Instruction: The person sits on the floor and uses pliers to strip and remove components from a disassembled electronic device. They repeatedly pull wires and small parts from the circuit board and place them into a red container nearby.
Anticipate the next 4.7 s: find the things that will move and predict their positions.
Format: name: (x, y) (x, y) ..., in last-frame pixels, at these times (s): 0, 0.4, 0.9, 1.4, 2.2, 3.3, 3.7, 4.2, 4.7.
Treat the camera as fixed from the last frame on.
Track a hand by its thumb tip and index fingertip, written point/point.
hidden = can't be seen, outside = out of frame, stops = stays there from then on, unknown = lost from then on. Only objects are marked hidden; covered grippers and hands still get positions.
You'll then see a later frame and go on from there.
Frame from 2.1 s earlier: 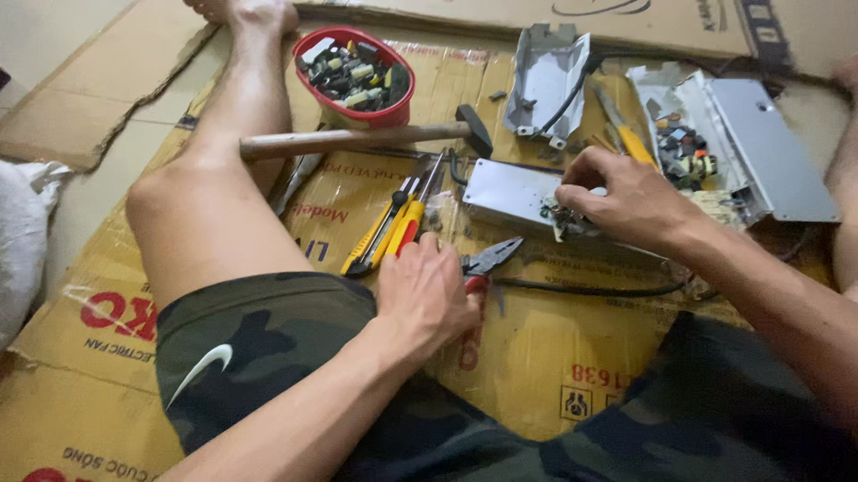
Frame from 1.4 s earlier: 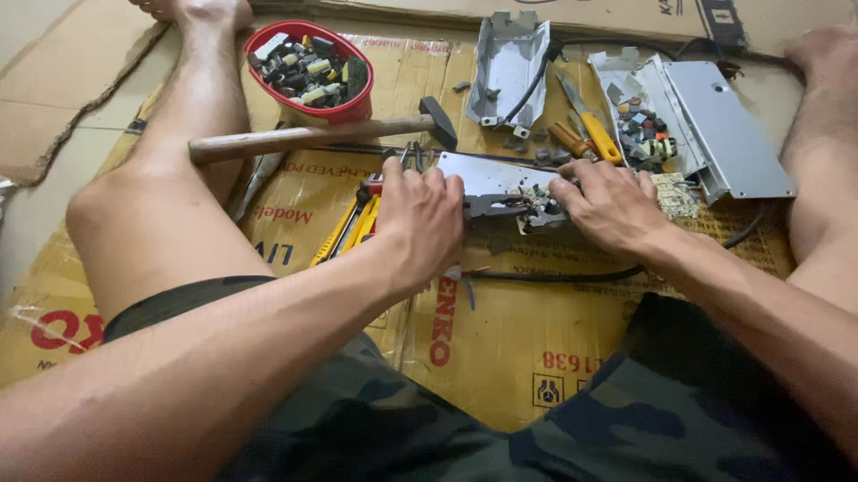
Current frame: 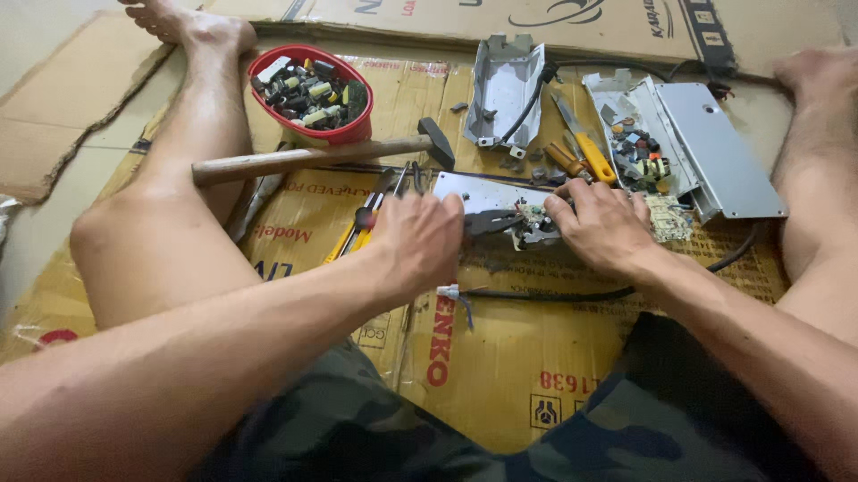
pliers with red and black handles: (459, 229) (461, 259) (462, 237) (452, 236) (488, 192) (484, 236) (485, 269) (466, 263) (473, 261)
left hand: (440, 237)/(437, 232) (488, 278)/(459, 299) (480, 255)/(443, 249) (476, 265)/(429, 236) (475, 218)/(490, 183) (477, 259)/(460, 242) (474, 279)/(477, 280) (482, 292)/(440, 248) (474, 261)/(450, 264)
right hand: (548, 193)/(556, 196) (548, 193)/(555, 197) (543, 191)/(556, 199) (539, 194)/(555, 197) (542, 218)/(548, 190) (542, 214)/(546, 194) (541, 209)/(547, 192) stops

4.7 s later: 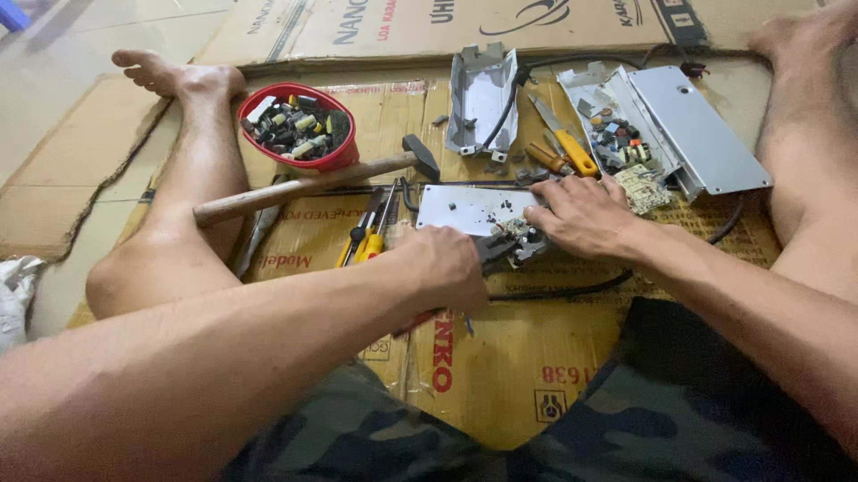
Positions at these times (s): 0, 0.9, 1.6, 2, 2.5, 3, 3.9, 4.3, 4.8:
pliers with red and black handles: (464, 268) (467, 275) (478, 288) (446, 251) (460, 280) (461, 268) (462, 271) (447, 247) (460, 259)
left hand: (464, 268)/(443, 273) (497, 300)/(458, 302) (505, 301)/(486, 286) (450, 276)/(434, 261) (497, 291)/(468, 300) (487, 278)/(468, 283) (484, 274)/(485, 277) (450, 262)/(444, 251) (482, 278)/(468, 282)

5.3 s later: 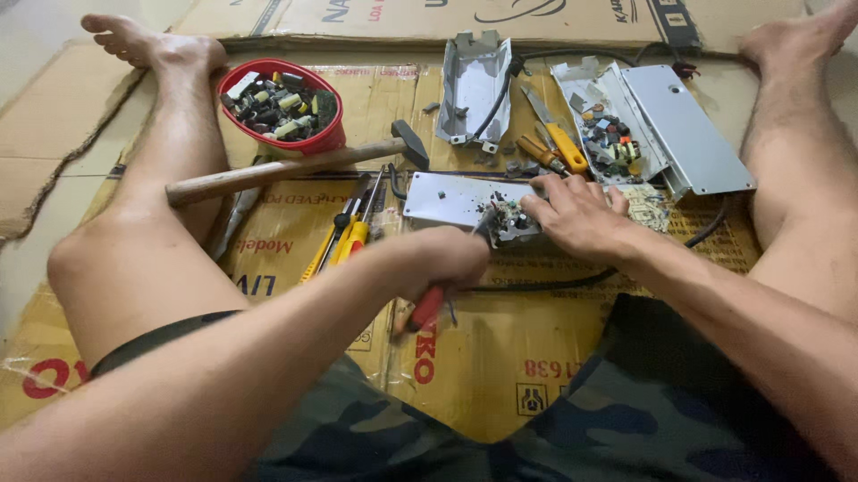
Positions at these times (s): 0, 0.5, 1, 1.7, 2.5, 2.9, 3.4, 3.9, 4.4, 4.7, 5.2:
pliers with red and black handles: (453, 264) (456, 272) (458, 272) (435, 244) (450, 249) (456, 262) (435, 240) (450, 250) (455, 262) (455, 270) (433, 233)
left hand: (468, 276)/(472, 279) (483, 283)/(478, 277) (493, 284)/(484, 277) (447, 269)/(434, 248) (461, 277)/(443, 270) (479, 275)/(463, 283) (434, 257)/(432, 247) (473, 285)/(457, 275) (480, 285)/(450, 271) (488, 282)/(471, 291) (438, 255)/(435, 241)

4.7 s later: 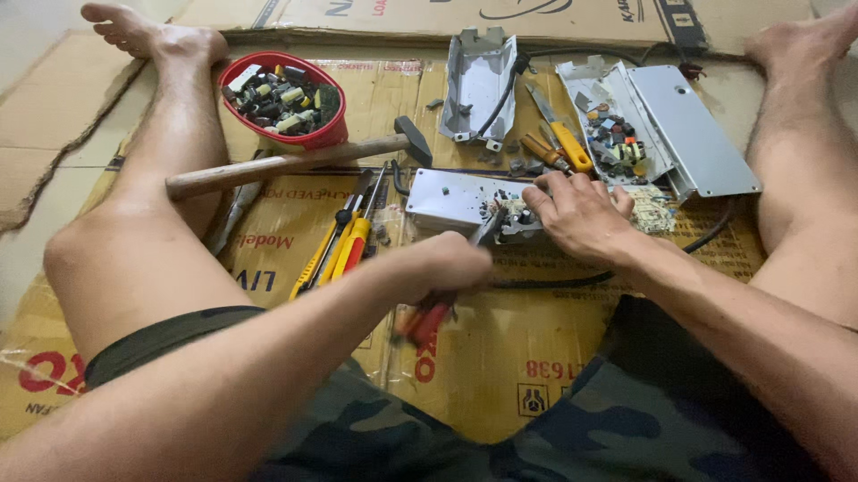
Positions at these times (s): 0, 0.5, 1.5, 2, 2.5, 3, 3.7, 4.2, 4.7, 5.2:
pliers with red and black handles: (457, 268) (436, 230) (445, 249) (447, 249) (463, 257) (466, 283) (459, 255) (450, 246) (464, 275) (460, 264)
left hand: (491, 281)/(473, 289) (440, 253)/(438, 238) (452, 261)/(443, 257) (453, 260)/(445, 262) (471, 275)/(463, 275) (501, 283)/(479, 279) (468, 284)/(458, 291) (449, 272)/(440, 258) (491, 284)/(475, 277) (483, 276)/(475, 273)

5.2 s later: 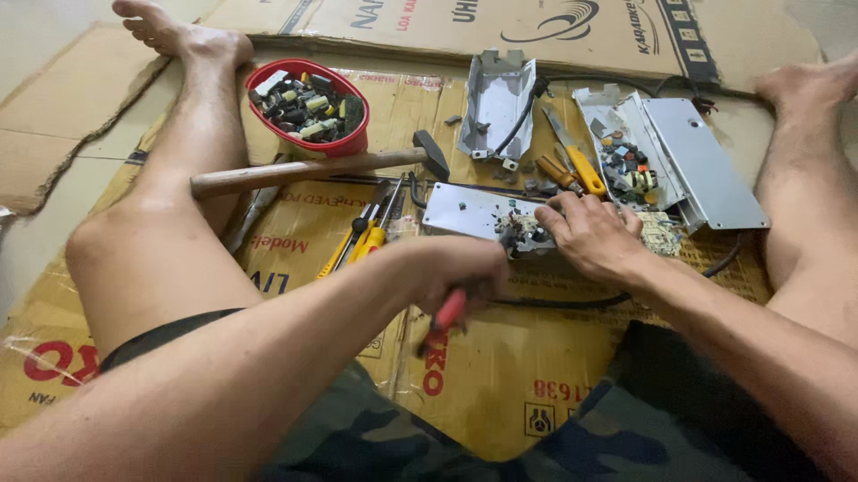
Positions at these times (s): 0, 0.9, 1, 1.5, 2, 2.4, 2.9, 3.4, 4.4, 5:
pliers with red and black handles: (473, 281) (463, 261) (469, 264) (478, 274) (481, 293) (489, 307) (483, 274) (476, 270) (501, 310) (482, 264)
long circuit board with components: (593, 232) (596, 237) (594, 237) (595, 238) (593, 236) (595, 239) (597, 248) (601, 266) (609, 281) (594, 269)
left hand: (495, 294)/(487, 291) (454, 280)/(456, 264) (465, 287)/(460, 280) (477, 300)/(474, 295) (516, 303)/(497, 291) (522, 314)/(514, 307) (495, 297)/(473, 297) (451, 305)/(444, 310) (515, 323)/(513, 336) (495, 295)/(494, 298)
right hand: (538, 206)/(549, 206) (536, 218)/(541, 205) (535, 216)/(541, 206) (535, 218)/(540, 207) (540, 207)/(540, 205) (537, 210)/(539, 207) (548, 276)/(553, 227) (540, 289)/(558, 212) (536, 278)/(569, 244) (558, 246)/(548, 225)

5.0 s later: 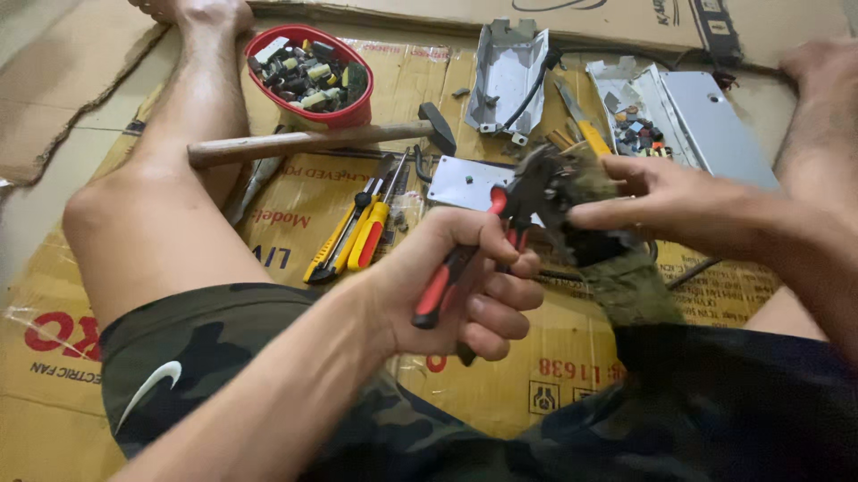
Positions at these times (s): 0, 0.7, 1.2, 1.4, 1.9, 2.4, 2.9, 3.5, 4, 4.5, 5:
pliers with red and black handles: (496, 230) (513, 237) (492, 256) (484, 229) (448, 232) (484, 261) (450, 236) (457, 262) (469, 250) (472, 251) (430, 233)
long circuit board with components: (610, 244) (596, 215) (612, 275) (614, 275) (589, 268) (588, 258) (619, 307) (596, 276) (621, 258) (585, 258) (606, 210)
left hand: (509, 264)/(507, 267) (542, 230)/(529, 251) (502, 278)/(493, 286) (487, 282)/(463, 273) (440, 275)/(425, 268) (513, 280)/(490, 284) (433, 269)/(426, 267) (470, 267)/(464, 282) (469, 295)/(451, 283) (481, 281)/(467, 283) (414, 260)/(408, 229)
right hand: (574, 217)/(563, 198) (541, 194)/(590, 193) (552, 233)/(553, 254) (562, 213)/(539, 241) (515, 215)/(493, 246) (533, 232)/(555, 229) (548, 251)/(528, 279) (518, 233)/(529, 259) (550, 198)/(560, 219) (518, 271)/(545, 203) (565, 241)/(540, 196)

